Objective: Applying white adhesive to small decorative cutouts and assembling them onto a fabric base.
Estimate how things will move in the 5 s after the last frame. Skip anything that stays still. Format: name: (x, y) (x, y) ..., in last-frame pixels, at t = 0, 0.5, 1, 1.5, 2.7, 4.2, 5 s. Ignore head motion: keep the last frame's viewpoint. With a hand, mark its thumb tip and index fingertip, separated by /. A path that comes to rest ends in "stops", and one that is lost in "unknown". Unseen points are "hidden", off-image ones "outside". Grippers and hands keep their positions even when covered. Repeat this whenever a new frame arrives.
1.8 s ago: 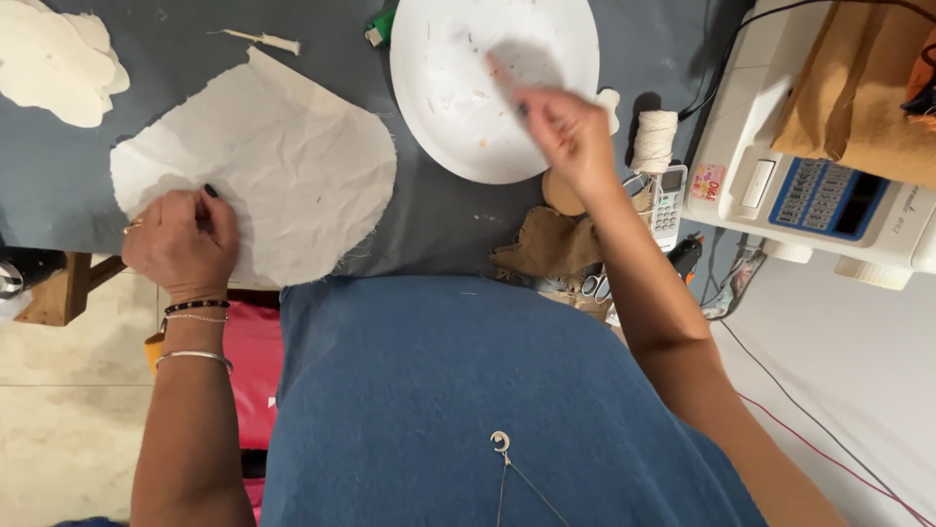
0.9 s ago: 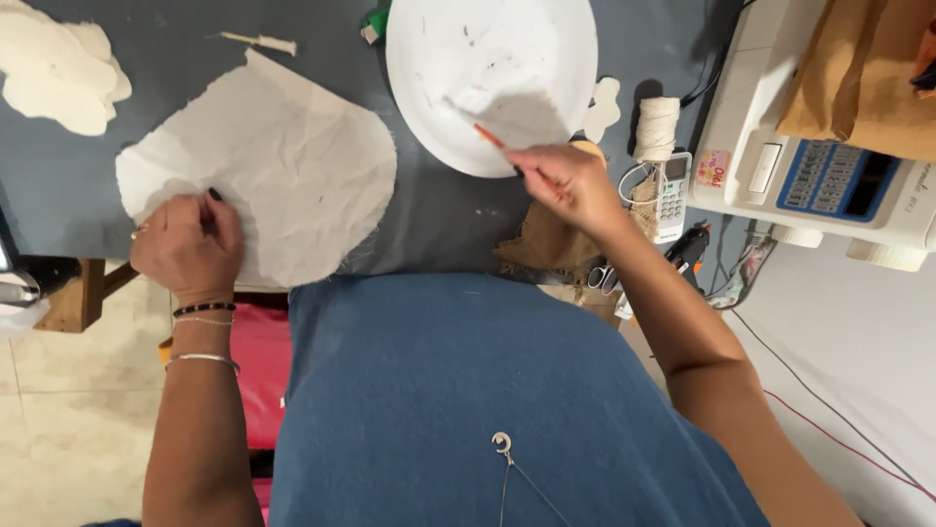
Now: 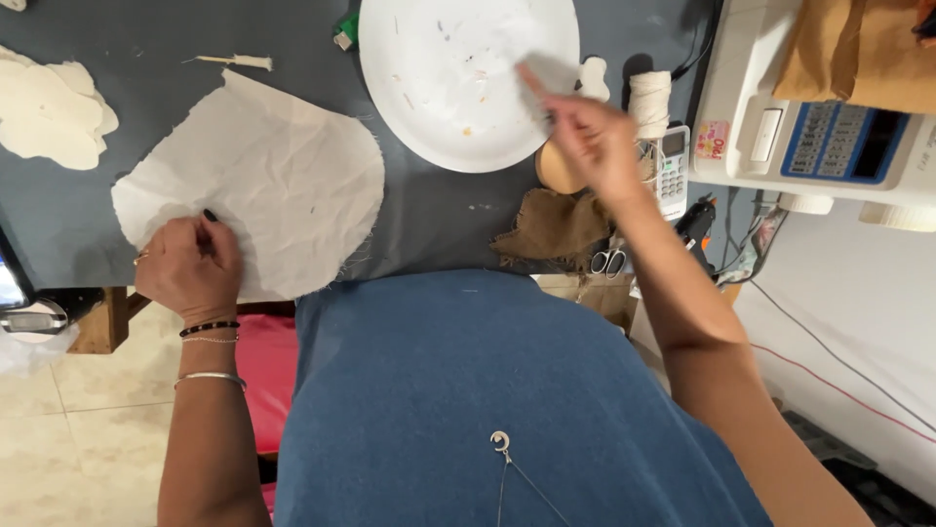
round white fabric piece: (256, 187) (256, 187) (256, 187) (256, 187) (256, 195) (396, 217) (282, 183)
orange-handled paintbrush: (535, 88) (497, 122) (529, 113) (543, 108) (543, 151) (563, 149) (499, 131)
left hand: (195, 222)/(203, 247) (196, 221)/(203, 248) (197, 223)/(205, 248) (196, 224)/(204, 251) (272, 280)/(251, 266) (391, 267)/(423, 243) (172, 188)/(159, 157)
right hand: (557, 124)/(540, 111) (531, 134)/(509, 124) (546, 124)/(530, 115) (559, 120)/(543, 111) (572, 169)/(561, 161) (573, 161)/(575, 153) (510, 130)/(493, 121)

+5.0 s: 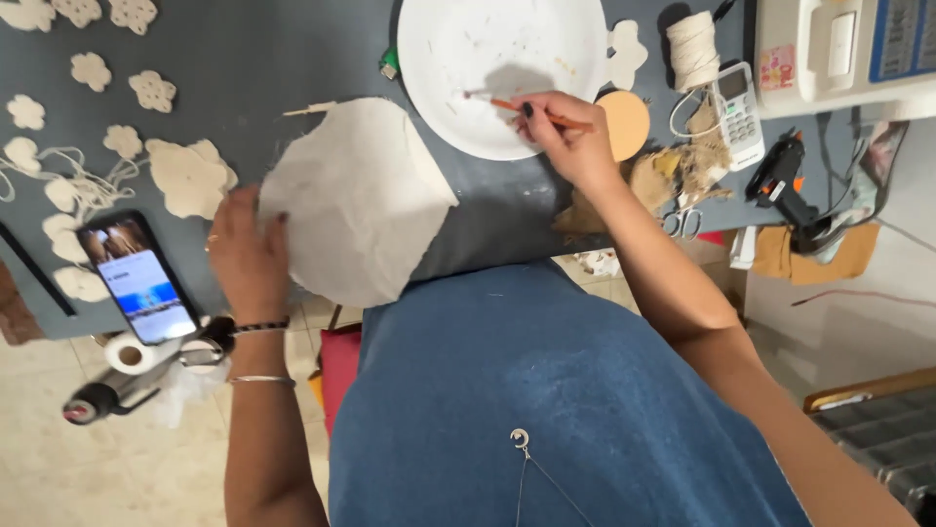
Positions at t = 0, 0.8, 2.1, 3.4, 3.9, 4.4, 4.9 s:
round white fabric piece: (355, 201) (436, 202) (481, 212) (426, 209) (423, 205) (425, 213) (426, 213)
orange-handled paintbrush: (526, 110) (559, 80) (603, 88) (502, 96) (507, 46) (550, 43) (562, 69)
left hand: (277, 219)/(264, 196) (477, 289)/(505, 246) (424, 222)/(396, 187) (342, 229)/(334, 218) stops
right hand: (536, 106)/(519, 103) (558, 80)/(545, 71) (599, 85)/(578, 83) (510, 95)/(491, 91) (506, 60)/(498, 65) (550, 33)/(535, 30) (554, 67)/(537, 63)

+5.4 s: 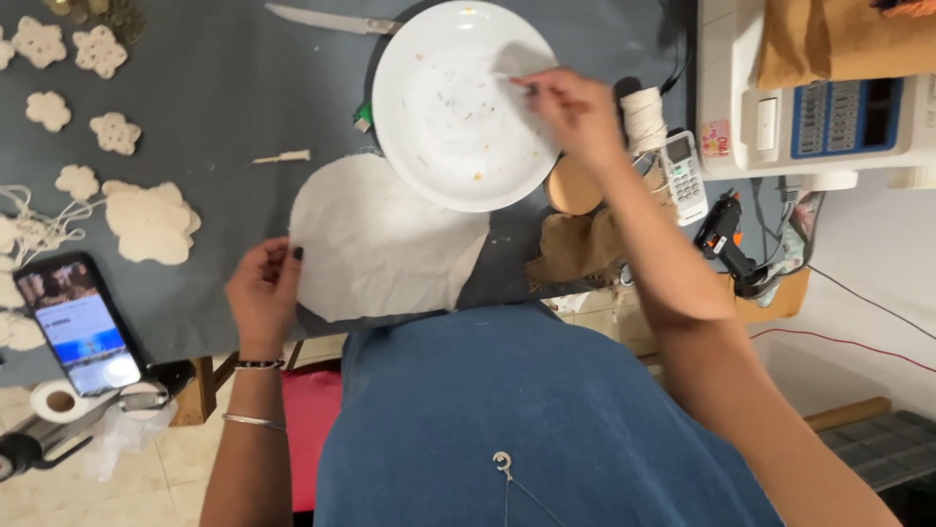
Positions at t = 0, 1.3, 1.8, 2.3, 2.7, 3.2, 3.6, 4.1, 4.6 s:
round white fabric piece: (386, 242) (373, 231) (374, 232) (377, 231) (368, 246) (363, 245) (366, 243) (337, 245) (355, 198)
orange-handled paintbrush: (538, 88) (546, 191) (506, 182) (517, 193) (530, 184) (539, 177) (554, 173) (559, 178) (589, 181)
left hand: (295, 253)/(288, 242) (281, 247)/(271, 240) (290, 252)/(273, 239) (317, 255)/(296, 240) (305, 281)/(292, 260) (278, 276)/(260, 247) (293, 269)/(277, 247) (281, 268)/(277, 272) (333, 203)/(285, 237)
right hand: (533, 97)/(519, 88) (555, 188)/(539, 181) (506, 185)/(496, 176) (518, 194)/(507, 182) (529, 186)/(521, 184) (534, 176)/(527, 166) (550, 175)/(542, 166) (566, 178)/(547, 175) (594, 183)/(582, 171)

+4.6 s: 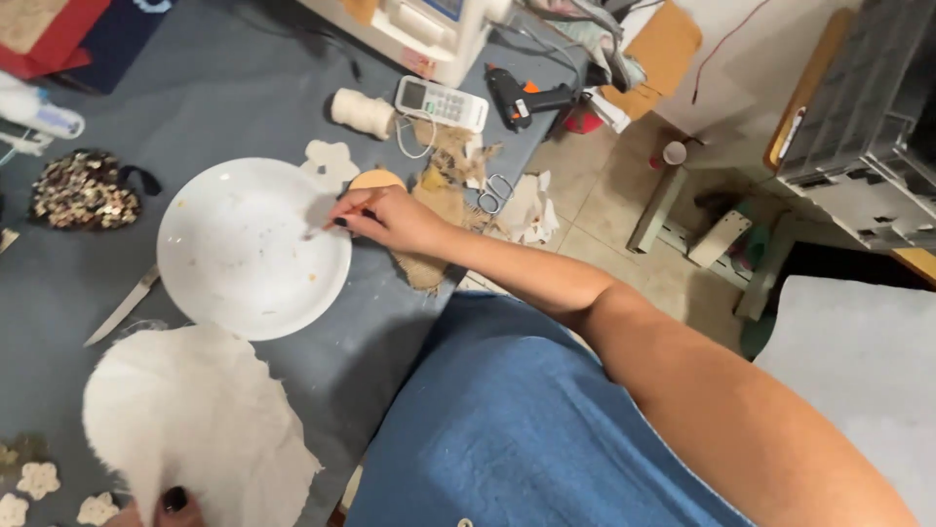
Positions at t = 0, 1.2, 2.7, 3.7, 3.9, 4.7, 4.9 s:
round white fabric piece: (197, 425) (154, 412) (204, 474) (199, 473) (202, 463) (147, 316) (196, 262)
orange-handled paintbrush: (339, 221) (352, 221) (308, 224) (130, 61) (125, 68) hidden hidden
left hand: (173, 453)/(182, 498) (96, 506)/(109, 517) outside outside outside (73, 418)/(25, 417) (146, 357)/(130, 344)
right hand: (340, 221)/(329, 220) (359, 216)/(344, 220) (375, 227)/(333, 231) (154, 31)/(139, 39) (152, 43)/(135, 46) (242, 243)/(220, 233) (247, 178)/(225, 173)

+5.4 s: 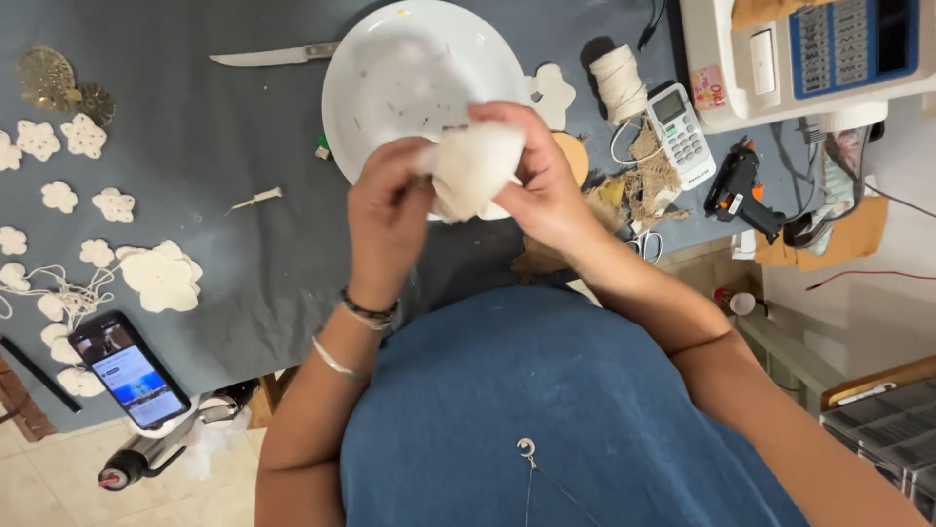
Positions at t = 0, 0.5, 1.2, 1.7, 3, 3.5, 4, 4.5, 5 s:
round white fabric piece: (474, 168) (444, 207) (454, 151) (430, 138) (441, 135) (434, 150) (430, 141) (452, 158) (463, 138)
left hand: (421, 160)/(431, 147) (441, 216)/(435, 200) (419, 152)/(432, 146) (425, 147)/(428, 129) (422, 165)/(440, 150) (416, 160)/(423, 160) (406, 138)/(408, 156) (441, 174)/(437, 160) (458, 173)/(454, 144)
right hand: (472, 171)/(490, 103) (460, 228)/(436, 161) (487, 177)/(477, 132) (442, 119)/(461, 149) (459, 134)/(450, 127) (473, 146)/(461, 153) (453, 160)/(438, 142) (476, 156)/(465, 146) (477, 161)/(471, 151)

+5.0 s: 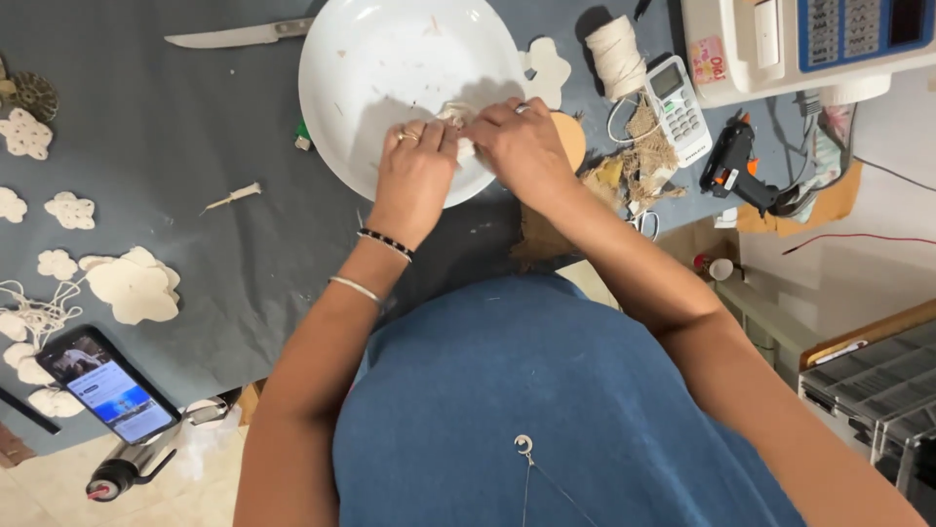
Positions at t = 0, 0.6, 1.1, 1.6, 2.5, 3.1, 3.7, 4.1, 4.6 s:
round white fabric piece: (458, 129) (396, 160) (368, 118) (370, 138) (417, 126) (413, 166) (387, 149) (410, 161) (438, 153)
left hand: (453, 166)/(448, 135) (376, 168)/(385, 153) (386, 141)/(389, 124) (409, 166)/(393, 134) (408, 146)/(418, 137) (411, 186)/(416, 167) (411, 184)/(404, 159) (392, 166)/(391, 159) (426, 164)/(420, 161)
right hand: (474, 153)/(467, 143) (410, 139)/(413, 145) (450, 147)/(442, 134) (411, 143)/(416, 144) (451, 153)/(434, 127) (434, 166)/(419, 162) (417, 163)/(410, 164) (427, 165)/(412, 149) (452, 163)/(423, 138)

